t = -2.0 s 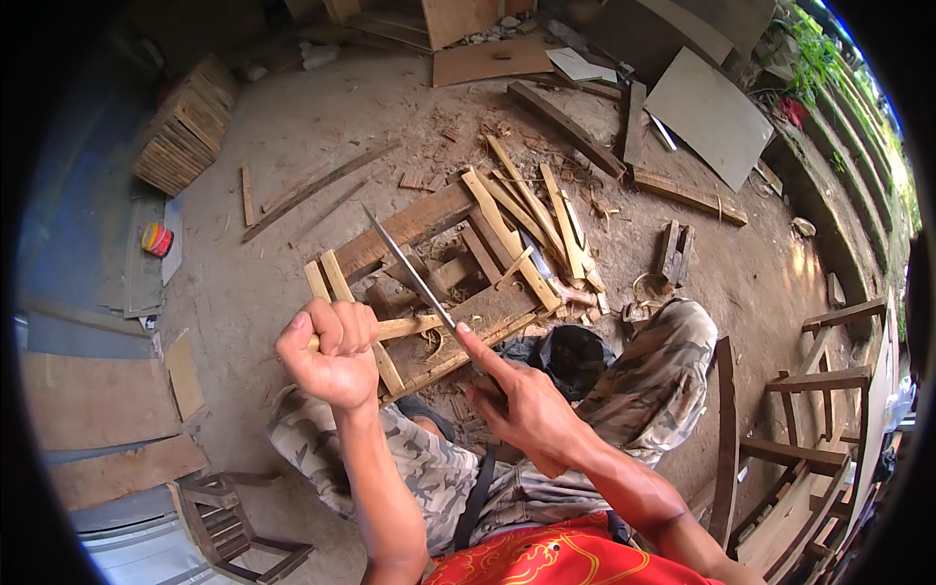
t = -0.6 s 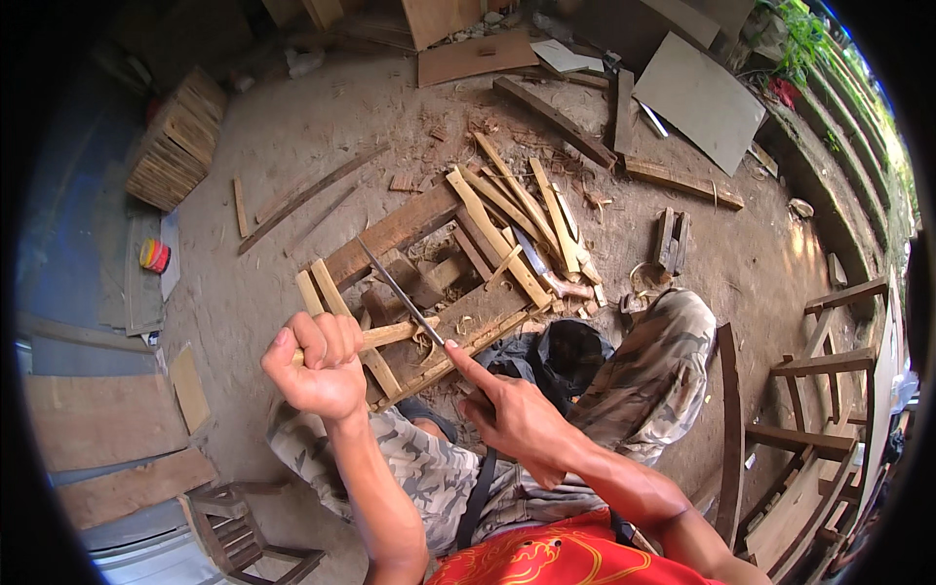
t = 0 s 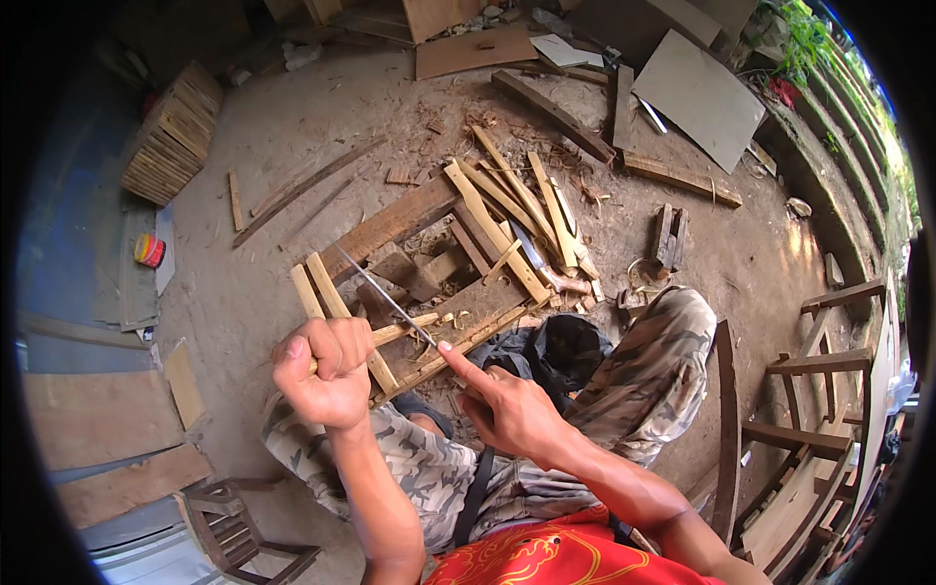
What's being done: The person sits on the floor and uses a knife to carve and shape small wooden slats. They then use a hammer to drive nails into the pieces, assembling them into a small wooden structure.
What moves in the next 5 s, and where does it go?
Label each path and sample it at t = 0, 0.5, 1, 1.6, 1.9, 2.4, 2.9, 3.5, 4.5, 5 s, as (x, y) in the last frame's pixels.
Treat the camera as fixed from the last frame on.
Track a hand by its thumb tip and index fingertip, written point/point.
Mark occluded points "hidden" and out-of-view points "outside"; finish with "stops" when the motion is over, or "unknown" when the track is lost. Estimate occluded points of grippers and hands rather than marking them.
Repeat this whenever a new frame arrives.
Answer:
long knife with wooden handle: (405, 316) (414, 308) (388, 299) (431, 294) (423, 320) (409, 321) (414, 277) (443, 291) (505, 340) (473, 328)
pale carved wooden slat: (377, 338) (377, 342) (378, 337) (372, 329) (368, 334) (369, 332) (369, 337) (377, 355) (460, 411) (443, 424)
left hand: (289, 339)/(321, 374) (290, 361)/(321, 391) (291, 341)/(321, 376) (279, 312)/(308, 350) (277, 320)/(307, 355) (278, 321)/(308, 357) (281, 324)/(312, 359) (301, 388)/(329, 410) (524, 491)/(501, 500) (496, 534)/(470, 508)
right hand: (476, 405)/(457, 338) (463, 406)/(454, 336) (463, 401)/(449, 332) (478, 395)/(467, 326) (471, 406)/(457, 338) (477, 406)/(459, 344) (460, 397)/(460, 321) (477, 393)/(474, 326) (501, 417)/(517, 403) (480, 393)/(491, 383)

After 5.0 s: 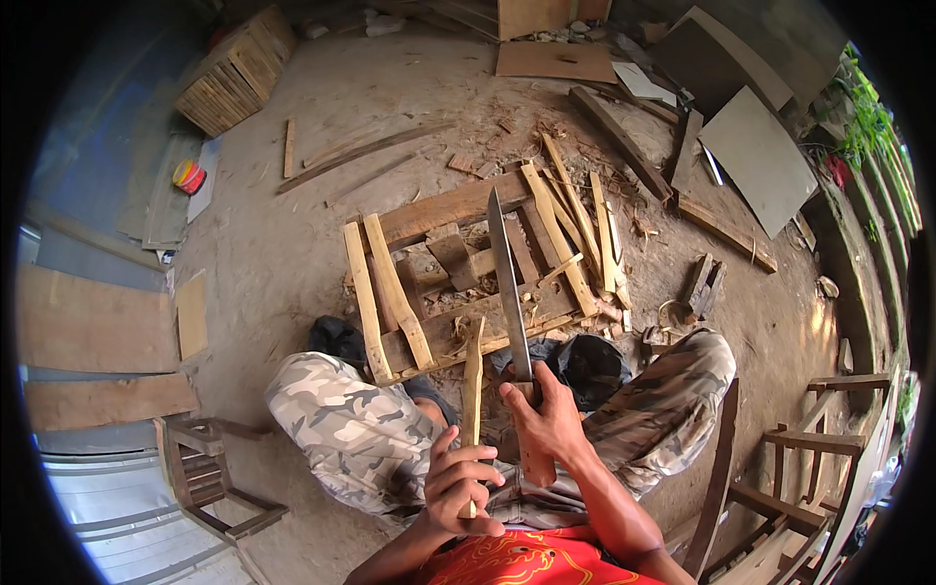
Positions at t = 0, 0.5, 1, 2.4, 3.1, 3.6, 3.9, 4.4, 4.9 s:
long knife with wooden handle: (515, 325) (490, 296) (494, 311) (488, 294) (490, 295) (488, 279) (510, 289) (499, 334) (533, 336)
pale carved wooden slat: (471, 409) (419, 295) (420, 283) (435, 295) (434, 299) (437, 298) (429, 296) (390, 298) (401, 314)
left hand: (500, 529)/(473, 499) (312, 237)/(374, 299) (325, 193)/(370, 273) (340, 218)/(384, 295) (330, 233)/(382, 304) (334, 229)/(381, 303) (319, 226)/(370, 300) (257, 249)/(310, 290) (277, 310)/(344, 292)
right hand: (507, 389)/(518, 382) (513, 391)/(524, 327) (510, 383)/(518, 325) (505, 386)/(517, 324) (500, 376)/(514, 317) (495, 378)/(514, 316) (510, 368)/(528, 311) (511, 396)/(526, 349) (529, 399)/(541, 393)

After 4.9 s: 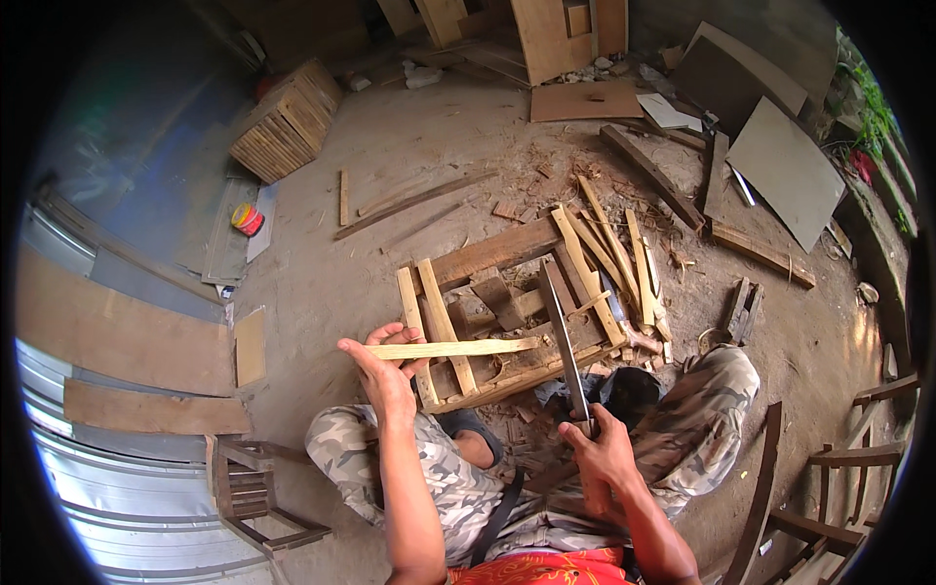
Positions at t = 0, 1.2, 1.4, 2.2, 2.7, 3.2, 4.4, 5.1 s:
long knife with wooden handle: (569, 369) (590, 364) (589, 356) (650, 358) (649, 358) (651, 361) (643, 363) (641, 366)
pale carved wooden slat: (446, 348) (477, 358) (481, 367) (571, 288) (566, 290) (526, 318) (569, 287) (563, 286)
left hand: (337, 341)/(397, 329) (399, 324)/(415, 310) (401, 321)/(421, 309) (573, 348)/(598, 325) (566, 286)/(540, 282) (538, 300)/(527, 300) (571, 265)/(570, 266) (565, 270)/(563, 273)
right hand: (563, 426)/(577, 422) (572, 427)/(578, 414) (571, 432)/(572, 413) (614, 402)/(621, 394) (617, 402)/(620, 395) stops

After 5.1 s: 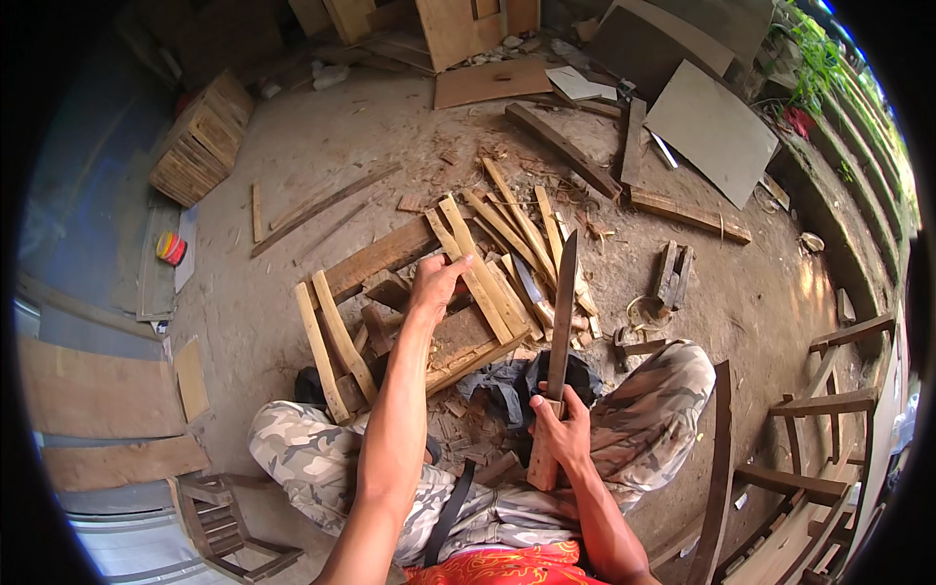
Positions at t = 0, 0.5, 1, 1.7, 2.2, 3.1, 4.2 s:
long knife with wooden handle: (559, 351) (556, 308) (551, 293) (557, 309) (558, 304) (498, 305) (429, 331)
pale carved wooden slat: (468, 276) (467, 278) (470, 281) (468, 283) (474, 280) (390, 327) (390, 399)
left hand: (467, 259)/(467, 263) (464, 247)/(468, 256) (430, 237)/(476, 238) (440, 238)/(451, 242) (448, 232)/(458, 239) (373, 306)/(368, 313) (371, 418)/(353, 402)
right hand: (533, 397)/(538, 389) (523, 361)/(539, 347) (507, 346)/(530, 326) (512, 347)/(531, 327) (513, 341)/(532, 323) (465, 369)/(480, 343) (446, 440)/(454, 422)

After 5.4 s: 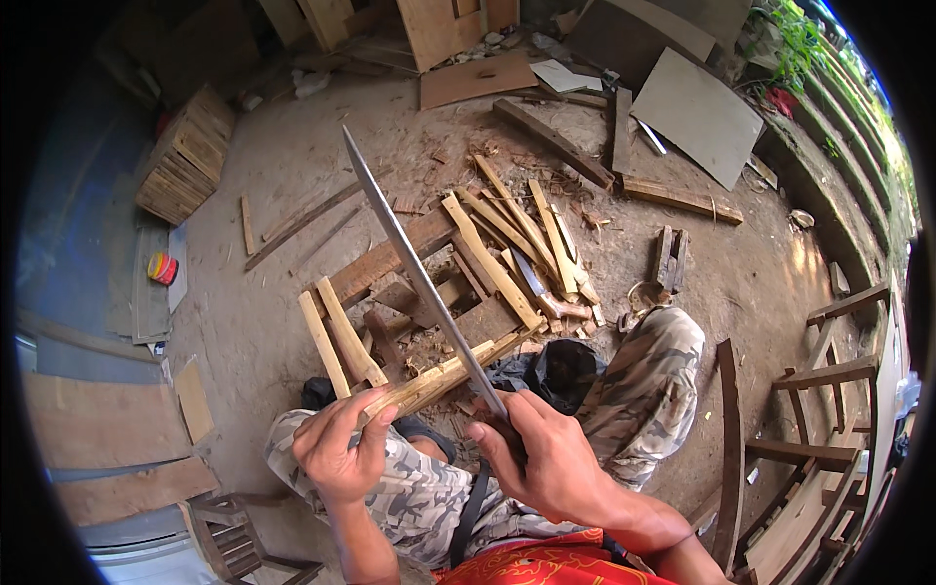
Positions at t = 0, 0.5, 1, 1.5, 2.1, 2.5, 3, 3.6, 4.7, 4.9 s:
long knife with wooden handle: (446, 322) (450, 348) (442, 320) (426, 333) (441, 301) (444, 332) (449, 305) (467, 332) (458, 336) (436, 308)
pale carved wooden slat: (426, 380) (418, 384) (417, 386) (420, 375) (419, 362) (421, 344) (430, 328) (427, 319) (420, 329) (417, 333)
left hand: (392, 402)/(375, 389) (399, 395)/(379, 381) (408, 399)/(390, 383) (401, 400)/(384, 383) (399, 379)/(383, 365) (401, 352)/(387, 335) (416, 327)/(400, 311) (411, 317)/(397, 300) (397, 325)/(382, 309) (388, 332)/(374, 318)
right hand: (473, 430)/(498, 422) (479, 425)/(499, 412) (478, 432)/(489, 397) (465, 428)/(488, 419) (471, 415)/(494, 407) (477, 407)/(495, 394) (487, 398)/(507, 388) (483, 398)/(503, 395) stops

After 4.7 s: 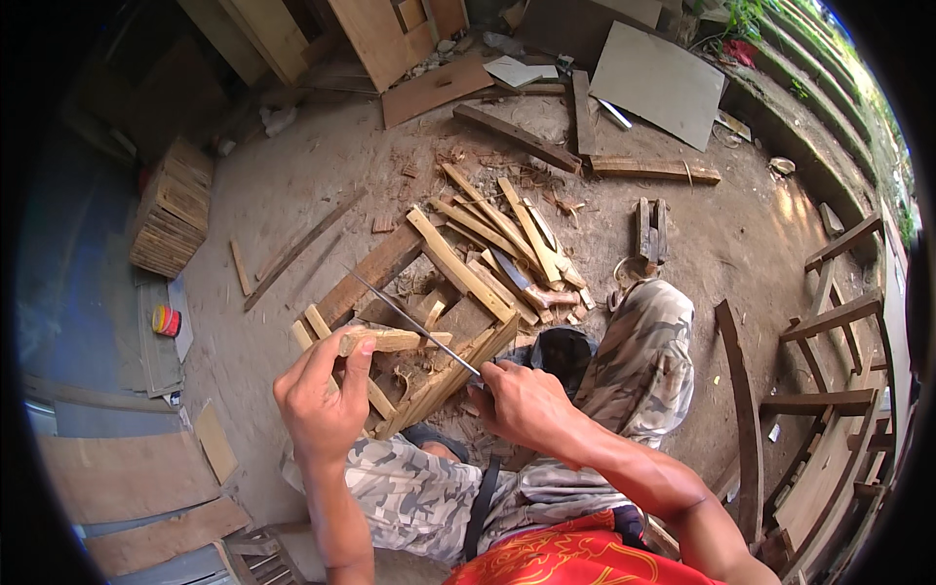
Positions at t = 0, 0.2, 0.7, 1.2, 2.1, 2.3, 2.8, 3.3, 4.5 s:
long knife with wooden handle: (436, 342) (410, 319) (406, 325) (417, 344) (424, 331) (411, 315) (440, 333) (412, 307) (388, 346)
pale carved wooden slat: (389, 341) (387, 345) (387, 362) (393, 375) (399, 341) (401, 332) (400, 331) (391, 326) (400, 354)
left hand: (367, 340)/(353, 328) (361, 348)/(348, 338) (357, 377)/(345, 369) (371, 398)/(358, 387) (382, 351)/(369, 337) (383, 339)/(373, 326) (384, 336)/(373, 322) (372, 329)/(358, 317) (371, 378)/(358, 365)
right hand: (471, 394)/(491, 386) (469, 399)/(489, 392) (458, 407)/(474, 394) (455, 414)/(470, 400) (463, 389)/(485, 384) (461, 393)/(480, 386) (465, 396)/(479, 389) (468, 387)/(485, 382) (462, 400)/(477, 390)

